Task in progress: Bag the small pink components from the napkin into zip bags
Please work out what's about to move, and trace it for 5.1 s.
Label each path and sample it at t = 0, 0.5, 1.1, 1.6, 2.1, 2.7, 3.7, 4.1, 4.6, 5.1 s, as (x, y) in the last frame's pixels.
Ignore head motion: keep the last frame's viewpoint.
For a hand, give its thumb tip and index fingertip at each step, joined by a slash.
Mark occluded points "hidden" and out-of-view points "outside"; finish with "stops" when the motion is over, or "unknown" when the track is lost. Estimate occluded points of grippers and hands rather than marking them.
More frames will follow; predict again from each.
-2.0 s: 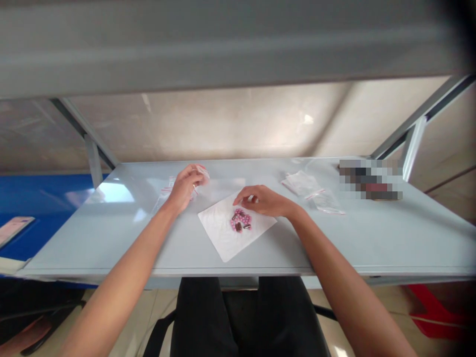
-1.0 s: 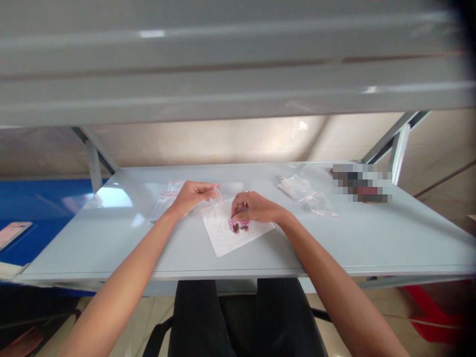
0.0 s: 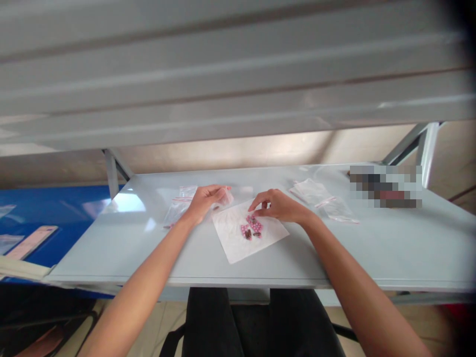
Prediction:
left hand: (227, 190)/(230, 193) (228, 191)/(230, 189) (232, 198)/(232, 191) (237, 202)/(238, 195) (235, 198)/(234, 193) (234, 198)/(234, 193) (231, 195)/(230, 191) (234, 198)/(233, 194) stops
right hand: (258, 212)/(251, 212) (255, 214)/(251, 215) (253, 216)/(248, 217) (244, 202)/(240, 191) (253, 213)/(246, 211) (250, 214)/(244, 218) (254, 209)/(249, 211) (252, 213)/(249, 216) (247, 201)/(239, 201) (257, 212)/(253, 215)

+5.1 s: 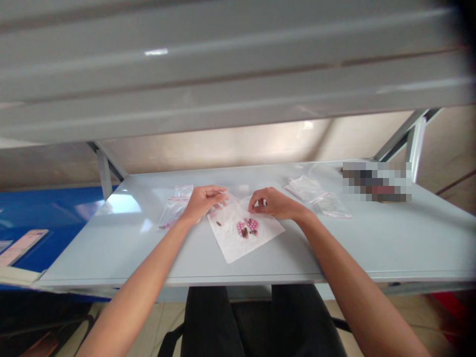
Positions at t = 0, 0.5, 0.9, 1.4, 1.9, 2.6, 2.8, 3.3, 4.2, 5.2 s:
small clear zip bag: (224, 207) (224, 208) (224, 210) (221, 210) (219, 205) (222, 207) (225, 206) (231, 207) (246, 194) (229, 201)
left hand: (229, 196)/(228, 192) (230, 198)/(228, 193) (231, 201)/(231, 196) (230, 199)/(229, 197) (228, 195)/(226, 192) (231, 198)/(231, 193) (230, 196)/(230, 191) (227, 192)/(226, 194) (229, 219)/(229, 211) (226, 190)/(224, 191)
right hand: (253, 210)/(248, 213) (248, 208)/(244, 208) (239, 198)/(236, 199) (241, 203)/(238, 204) (246, 221)/(242, 222) (240, 196)/(240, 192) (234, 195)/(231, 191) (232, 194)/(232, 198) (249, 177)/(250, 184) (233, 190)/(234, 195)

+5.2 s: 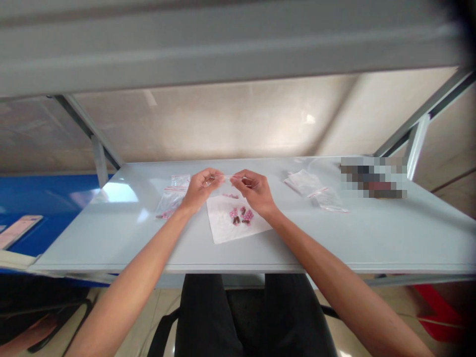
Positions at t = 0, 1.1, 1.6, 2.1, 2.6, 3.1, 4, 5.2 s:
small clear zip bag: (228, 188) (226, 189) (218, 197) (177, 196) stops
small clear zip bag: hidden hidden hidden hidden (258, 179) (235, 178) (222, 183) (221, 177)
left hand: (225, 179)/(222, 180) (224, 181)/(222, 181) (207, 176)/(209, 180) (175, 190)/(176, 182) (210, 194)/(210, 168) (235, 177)/(233, 174) (227, 180)/(224, 170) (226, 175)/(224, 162)
right hand: (232, 179)/(233, 184) (230, 180)/(231, 185) (237, 178)/(232, 187) (292, 176)/(305, 154) (248, 173)/(247, 175) (248, 181)/(243, 181) (238, 197)/(237, 200) (247, 194)/(239, 193)

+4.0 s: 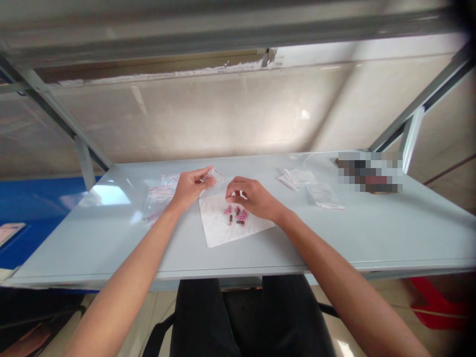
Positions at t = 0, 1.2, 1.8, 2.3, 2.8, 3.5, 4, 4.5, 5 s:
small clear zip bag: (213, 184) (212, 178) (215, 183) (222, 190) (215, 187) (220, 193) (213, 186) (220, 194) (212, 187)
left hand: (219, 181)/(216, 170) (216, 176)/(215, 162) (217, 176)/(219, 166) (229, 188)/(230, 176) (220, 179)/(221, 170) (228, 188)/(230, 177) (218, 178)/(217, 168) (229, 190)/(229, 176) (218, 178)/(215, 166)
right hand: (230, 198)/(229, 202) (239, 195)/(231, 195) (232, 211)/(228, 211) (232, 183)/(231, 175) (232, 212)/(228, 215) (233, 183)/(229, 184) (229, 216)/(226, 218) (231, 184)/(230, 186) (228, 216)/(225, 218)

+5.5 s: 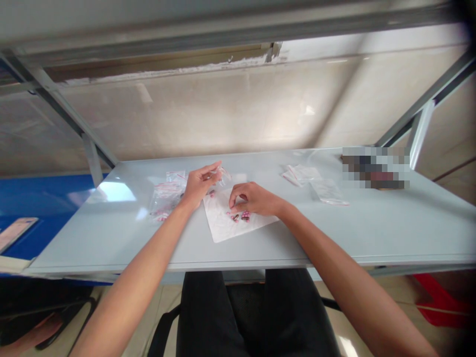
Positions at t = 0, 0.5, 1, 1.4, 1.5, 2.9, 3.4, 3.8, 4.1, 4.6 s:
left hand: (224, 174)/(221, 163) (230, 181)/(229, 167) (221, 172)/(217, 161) (226, 177)/(221, 163) (229, 180)/(226, 164) (224, 176)/(223, 178) (223, 174)/(223, 176) stops
right hand: (234, 207)/(233, 208) (236, 179)/(231, 179) (231, 212)/(227, 214) (236, 179)/(236, 180) (236, 173)/(236, 175) (225, 177)/(227, 181) (226, 174)/(227, 180) (225, 175)/(227, 181) (227, 173)/(228, 179) (228, 172)/(231, 179)

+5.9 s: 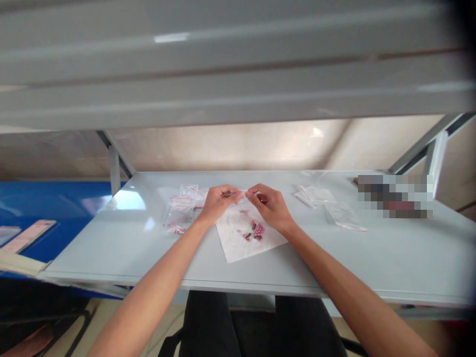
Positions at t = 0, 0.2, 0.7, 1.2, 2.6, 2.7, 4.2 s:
small clear zip bag: (243, 203) (243, 201) (243, 199) (241, 201) (183, 206) (176, 209) (176, 209)
small clear zip bag: hidden hidden hidden hidden hidden (301, 195) (226, 196)
left hand: (244, 194)/(241, 195) (242, 191)/(242, 196) (240, 188)/(243, 194) (241, 190)/(241, 200) (208, 201)/(201, 183) (211, 199)/(211, 185) (231, 188)/(227, 182)
right hand: (247, 194)/(247, 198) (250, 192)/(248, 197) (252, 191)/(246, 191) (249, 193)/(248, 198) (305, 189)/(301, 176) (307, 190)/(299, 179) (252, 212)/(250, 216)

